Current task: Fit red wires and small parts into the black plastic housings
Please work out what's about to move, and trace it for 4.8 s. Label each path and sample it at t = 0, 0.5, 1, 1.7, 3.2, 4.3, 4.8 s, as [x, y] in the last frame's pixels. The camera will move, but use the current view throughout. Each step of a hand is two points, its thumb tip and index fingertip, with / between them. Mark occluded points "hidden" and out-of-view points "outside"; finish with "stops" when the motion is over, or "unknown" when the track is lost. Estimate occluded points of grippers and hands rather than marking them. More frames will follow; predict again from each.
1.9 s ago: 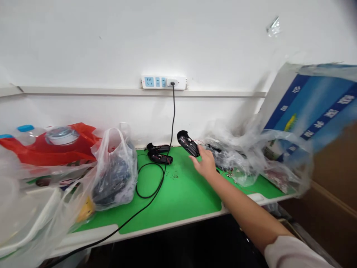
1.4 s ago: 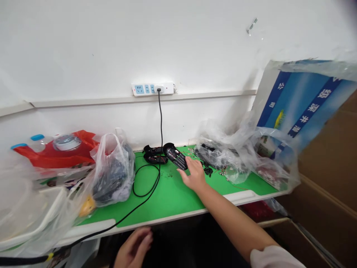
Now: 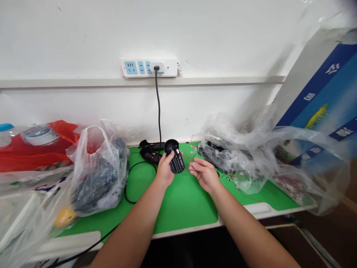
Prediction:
black plastic housing with red wire: [174, 156] [173, 160] [178, 165] [179, 167] [180, 172] [180, 170] [179, 168]
left hand: [175, 152]/[176, 150] [178, 154]/[173, 152] [184, 160]/[179, 158] [184, 162]/[180, 158] [185, 166]/[182, 162] [187, 165]/[181, 153] [186, 163]/[180, 155]
right hand: [192, 164]/[193, 160] [190, 172]/[187, 179] [199, 160]/[198, 161] [190, 166]/[185, 166] [191, 171]/[187, 173] [203, 164]/[206, 167] [196, 159]/[196, 159]

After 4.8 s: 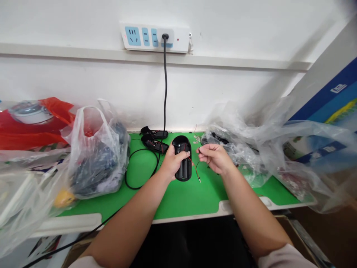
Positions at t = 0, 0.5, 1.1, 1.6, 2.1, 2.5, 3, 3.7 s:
black plastic housing with red wire: [182, 158] [182, 159] [183, 158] [183, 158] [182, 157] [184, 159] [184, 159] [194, 154]
small black plastic part: [198, 151] [194, 153] [193, 155] [192, 155] hidden hidden hidden hidden
left hand: [190, 153]/[183, 145] [190, 153]/[183, 145] [190, 154]/[183, 140] [190, 154]/[183, 139] [188, 153]/[182, 139] [190, 156]/[184, 142] [191, 156]/[186, 144] [203, 165]/[202, 147]
right hand: [200, 150]/[200, 150] [197, 154]/[194, 150] [195, 156]/[193, 153] [194, 156]/[192, 154] [190, 156]/[191, 165] [192, 160]/[188, 165] [194, 153]/[190, 156] [195, 154]/[195, 141]

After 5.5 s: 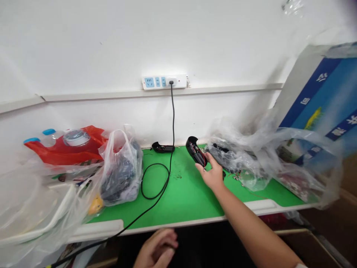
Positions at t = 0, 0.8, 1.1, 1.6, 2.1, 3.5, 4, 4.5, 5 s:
black plastic housing with red wire: [196, 153] [182, 155] [181, 154] [183, 153] [186, 157] [188, 162] stops
left hand: [175, 231]/[177, 215] [185, 154]/[178, 149] [185, 153]/[177, 147] [185, 152]/[178, 146] [188, 155]/[183, 151] [193, 158]/[188, 155] [195, 159]/[189, 153] [195, 160]/[188, 151] [195, 160]/[189, 154]
right hand: [198, 165]/[206, 153] [191, 169]/[195, 158] [193, 168]/[196, 175] [196, 167]/[197, 173] [206, 162]/[205, 168] [199, 157]/[197, 156] [198, 158]/[196, 158] stops

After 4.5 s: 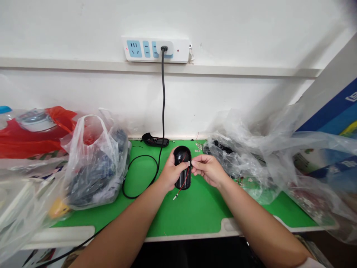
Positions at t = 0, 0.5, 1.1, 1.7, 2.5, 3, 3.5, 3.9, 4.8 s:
black plastic housing with red wire: [182, 167] [182, 167] [181, 166] [181, 167] [181, 167] [190, 165] [190, 162] [209, 191] hidden
black plastic housing with red wire: [155, 140] [155, 140] [155, 140] [155, 140] [155, 140] [155, 140] [155, 140] [155, 140] [141, 146]
left hand: [190, 163]/[182, 150] [189, 163]/[184, 154] [190, 163]/[182, 151] [188, 163]/[181, 148] [188, 164]/[183, 151] [198, 176]/[195, 157] [199, 171]/[196, 156] [211, 211]/[215, 184] unknown
right hand: [192, 163]/[193, 162] [193, 163]/[194, 163] [191, 163]/[188, 165] [188, 164]/[190, 175] [188, 168]/[184, 170] [194, 161]/[192, 149] [195, 162]/[192, 150] [204, 150]/[196, 147] [158, 150]/[154, 138]

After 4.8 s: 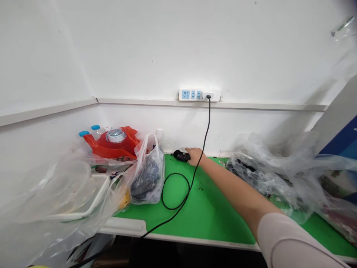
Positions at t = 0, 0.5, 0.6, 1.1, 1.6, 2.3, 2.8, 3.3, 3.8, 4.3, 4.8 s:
black plastic housing with red wire: [182, 156] [219, 159] [219, 161] [212, 165] [212, 166] [216, 171] [213, 174] [214, 174] [213, 174] [216, 175] [213, 173]
right hand: [190, 162]/[186, 151] [219, 169]/[229, 157] [219, 172]/[228, 159] [224, 170]/[224, 160] [242, 188]/[241, 188] [235, 174]/[236, 176] [227, 170]/[225, 167] [225, 170]/[224, 168] [227, 167]/[225, 167] [224, 172]/[221, 168] [227, 170]/[225, 168]

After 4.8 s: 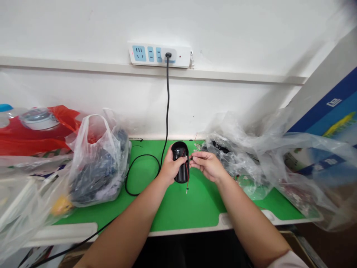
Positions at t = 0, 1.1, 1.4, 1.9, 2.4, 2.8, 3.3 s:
black plastic housing with red wire: [180, 162] [182, 164] [179, 163] [180, 164] [181, 164] [188, 165] [190, 159]
left hand: [188, 157]/[180, 147] [190, 161]/[183, 148] [186, 159]/[180, 147] [185, 161]/[179, 148] [188, 160]/[184, 152] [197, 169]/[194, 159] [197, 165]/[197, 156]
right hand: [193, 159]/[193, 156] [191, 162]/[191, 161] [186, 161]/[186, 167] [188, 164]/[183, 169] [192, 156]/[186, 151] [194, 153]/[190, 146] [191, 156]/[190, 147]

